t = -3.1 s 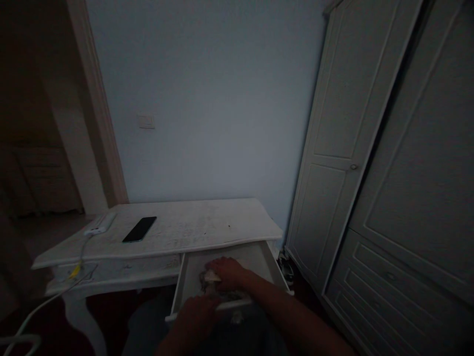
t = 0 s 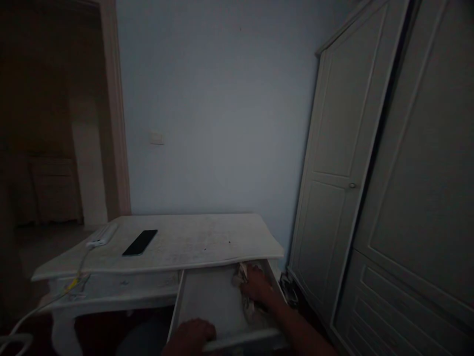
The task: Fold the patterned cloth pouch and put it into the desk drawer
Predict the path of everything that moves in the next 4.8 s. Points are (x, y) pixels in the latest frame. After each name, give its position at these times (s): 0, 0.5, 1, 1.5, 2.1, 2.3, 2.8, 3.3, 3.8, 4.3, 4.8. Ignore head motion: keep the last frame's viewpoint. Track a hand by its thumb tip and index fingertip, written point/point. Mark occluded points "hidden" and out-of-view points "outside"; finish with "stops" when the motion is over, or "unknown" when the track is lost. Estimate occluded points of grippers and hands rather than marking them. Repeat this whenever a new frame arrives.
patterned cloth pouch: (249, 292) (210, 299) (243, 287) (245, 292) (248, 299) (237, 286) (203, 314) (213, 314) (245, 302) (242, 295) (212, 277)
left hand: outside/(213, 343) (215, 339)/(210, 341) (217, 337)/(211, 342) (211, 345)/(210, 343) (207, 346)/(200, 346) (208, 341)/(201, 346) (209, 321)/(206, 300) (213, 322)/(228, 298) (250, 329)/(260, 320) (238, 307)/(248, 284) (212, 278)/(213, 268)
right hand: (242, 287)/(243, 270) (203, 317)/(203, 283) (239, 284)/(237, 267) unknown

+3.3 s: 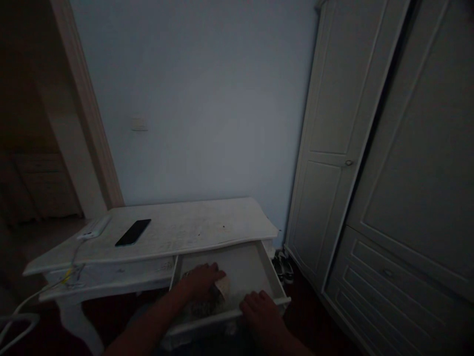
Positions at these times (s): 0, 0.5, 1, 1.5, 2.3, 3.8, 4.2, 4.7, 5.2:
patterned cloth pouch: (211, 291) (242, 279) (239, 273) (209, 259) (232, 295) (199, 318) (203, 296) (222, 264) (237, 307)
left hand: (211, 298)/(226, 276) (247, 301)/(255, 294) (235, 283)/(245, 263) (210, 260)/(211, 251) (232, 317)/(235, 290) (185, 327)/(208, 303) (192, 302)/(207, 277) (215, 265)/(221, 252) (240, 313)/(250, 296)
right hand: (241, 314)/(244, 311) (237, 315)/(240, 311) (235, 319)/(240, 313) (234, 320)/(239, 315) (234, 325)/(239, 310) (235, 332)/(242, 327) (237, 333)/(242, 325) (235, 331)/(242, 325) (236, 339)/(241, 320)

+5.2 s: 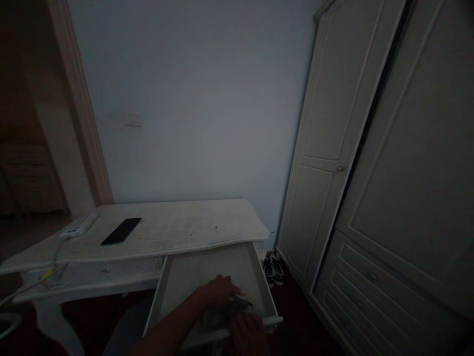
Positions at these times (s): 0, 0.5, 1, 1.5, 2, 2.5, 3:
patterned cloth pouch: (226, 310) (194, 305) (204, 267) (229, 291) (207, 311) (201, 313) (197, 312)
left hand: (228, 315)/(239, 298) (185, 310)/(199, 290) (197, 268)/(204, 257) (227, 296)/(233, 279) (195, 324)/(209, 298) (193, 324)/(205, 300) (186, 316)/(198, 302)

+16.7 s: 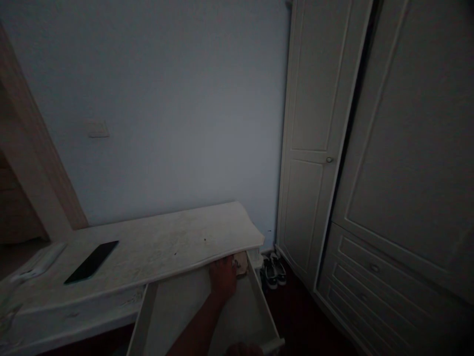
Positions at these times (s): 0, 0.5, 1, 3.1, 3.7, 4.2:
patterned cloth pouch: (234, 265) (244, 301) (218, 324) (170, 301) (168, 354) (227, 328)
left hand: (232, 265)/(231, 254) (241, 316)/(245, 291) outside/(220, 348) outside unknown
right hand: (205, 335)/(216, 344) (221, 353)/(220, 355) (211, 351)/(214, 315) (170, 291)/(176, 273) outside/(152, 354) (217, 338)/(217, 334)

